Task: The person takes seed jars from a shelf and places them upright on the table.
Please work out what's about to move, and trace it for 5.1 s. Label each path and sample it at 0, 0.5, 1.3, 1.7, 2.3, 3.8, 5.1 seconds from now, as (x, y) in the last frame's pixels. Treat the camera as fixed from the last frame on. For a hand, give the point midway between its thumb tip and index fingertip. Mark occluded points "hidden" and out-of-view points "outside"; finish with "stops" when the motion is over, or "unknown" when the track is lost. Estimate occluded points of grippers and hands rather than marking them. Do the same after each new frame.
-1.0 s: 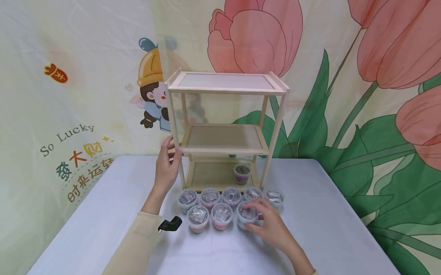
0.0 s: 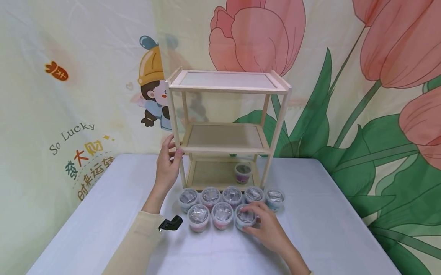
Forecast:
right hand: (241, 222) (241, 220) (241, 220) (245, 221) (258, 197) (239, 171) (239, 171)

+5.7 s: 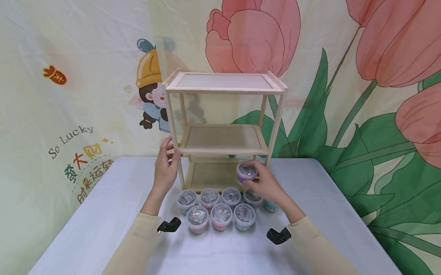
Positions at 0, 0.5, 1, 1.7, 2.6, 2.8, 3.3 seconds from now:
clear lidded seed jar with purple label: (247, 173) (259, 182) (270, 190) (276, 205) (272, 216) stops
right hand: (242, 174) (255, 183) (267, 192) (271, 206) (268, 219) stops

